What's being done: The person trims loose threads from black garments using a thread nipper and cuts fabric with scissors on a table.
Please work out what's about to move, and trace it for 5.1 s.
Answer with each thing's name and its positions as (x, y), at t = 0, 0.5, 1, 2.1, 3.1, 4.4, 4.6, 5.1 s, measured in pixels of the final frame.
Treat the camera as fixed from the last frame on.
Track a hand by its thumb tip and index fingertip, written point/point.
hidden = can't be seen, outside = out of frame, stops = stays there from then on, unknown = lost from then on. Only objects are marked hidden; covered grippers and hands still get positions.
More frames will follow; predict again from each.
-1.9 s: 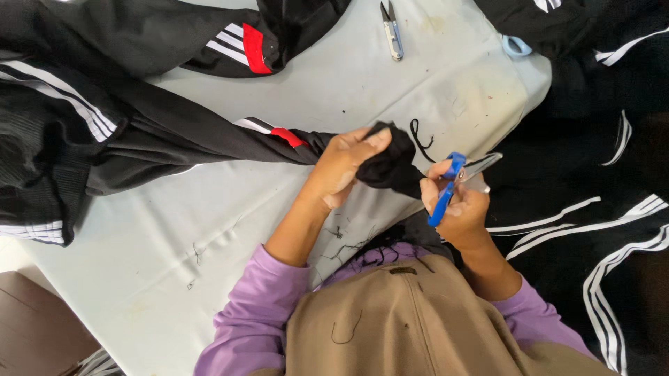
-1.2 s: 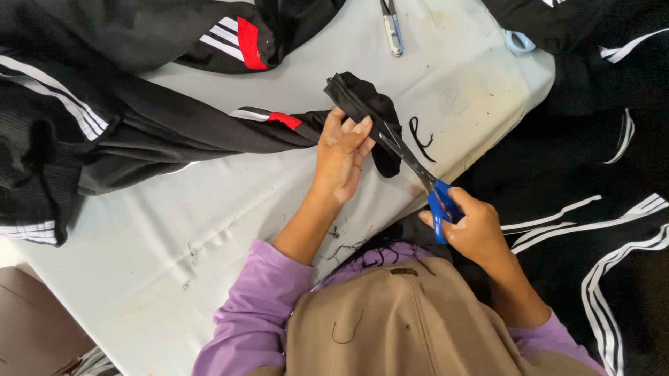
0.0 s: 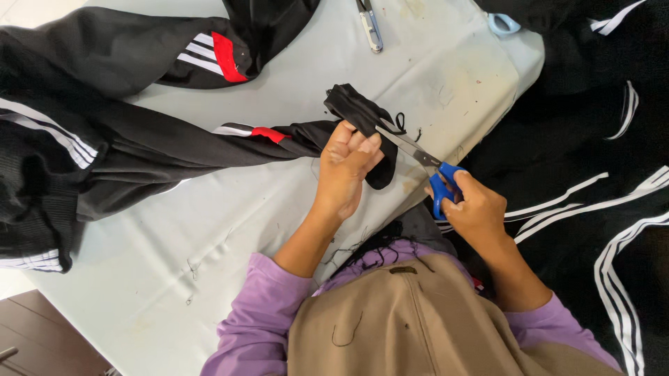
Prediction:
blue-handled scissors: (430, 163) (431, 161) (425, 157) (432, 165) (428, 166) (418, 157) (416, 155) (434, 162)
left hand: (372, 140)/(370, 127) (382, 153)/(375, 127) (392, 156)/(377, 117) (382, 151)/(370, 122) (370, 142)/(366, 130) (390, 159)/(384, 133) (390, 160)/(384, 136) (387, 155)/(371, 121)
right hand: (439, 191)/(446, 178) (442, 192)/(449, 179) (431, 188)/(443, 176) (447, 195)/(453, 181) (432, 197)/(450, 186) (411, 197)/(441, 180) (409, 197)/(440, 183) (430, 198)/(455, 185)

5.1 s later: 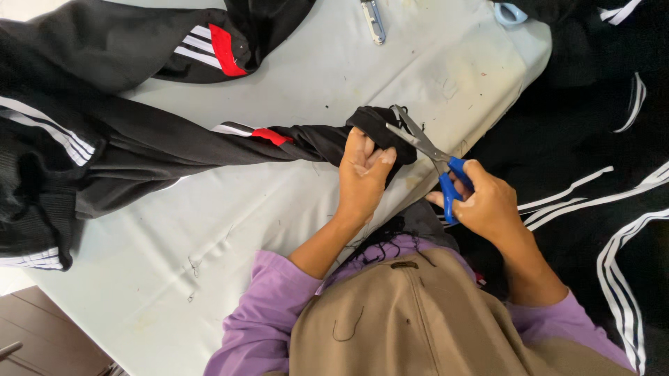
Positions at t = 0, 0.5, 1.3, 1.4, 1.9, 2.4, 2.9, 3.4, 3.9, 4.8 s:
blue-handled scissors: (436, 157) (436, 162) (438, 159) (438, 159) (434, 160) (437, 162) (436, 160) (433, 158) (429, 155) (455, 33)
black track pants with white stripes and red patches: (158, 141) (157, 142) (156, 140) (156, 140) (157, 140) (157, 141) (157, 141) (155, 140) (157, 140) (140, 146)
left hand: (389, 150)/(373, 116) (391, 150)/(372, 113) (392, 152)/(375, 121) (388, 144)/(373, 118) (385, 146)/(369, 118) (385, 149)/(371, 119) (387, 146)/(368, 115) (391, 150)/(369, 121) (388, 157)/(372, 133) (292, 121)/(293, 129)
right hand: (432, 193)/(458, 180) (436, 192)/(458, 182) (455, 190)/(463, 177) (456, 190)/(462, 177) (438, 190)/(453, 176) (438, 194)/(459, 181) (454, 191)/(464, 181) (450, 190)/(458, 178) (444, 184)/(454, 178) (450, 64)/(455, 45)

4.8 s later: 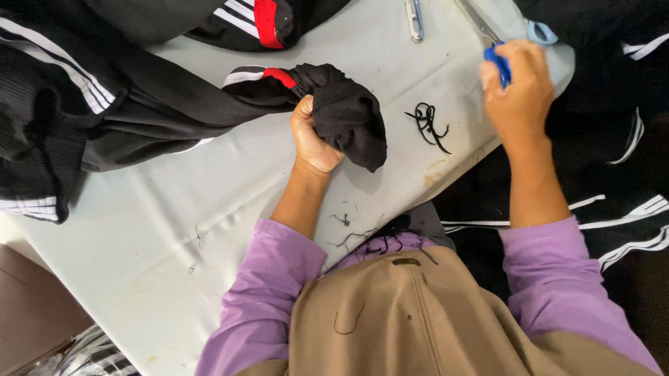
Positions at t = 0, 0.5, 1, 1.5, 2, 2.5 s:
black track pants with white stripes and red patches: (167, 102) (169, 101) (177, 102) (179, 99) (183, 96) (115, 71)
left hand: (322, 103)/(323, 111) (321, 109)/(312, 118) (320, 113)/(313, 122) (312, 153)/(322, 152) (253, 160)/(289, 153) outside
right hand: (484, 72)/(491, 55) (425, 197)/(412, 171) (401, 263)/(384, 250) (390, 171)/(368, 150) (392, 166)/(387, 154) (395, 140)/(395, 119)

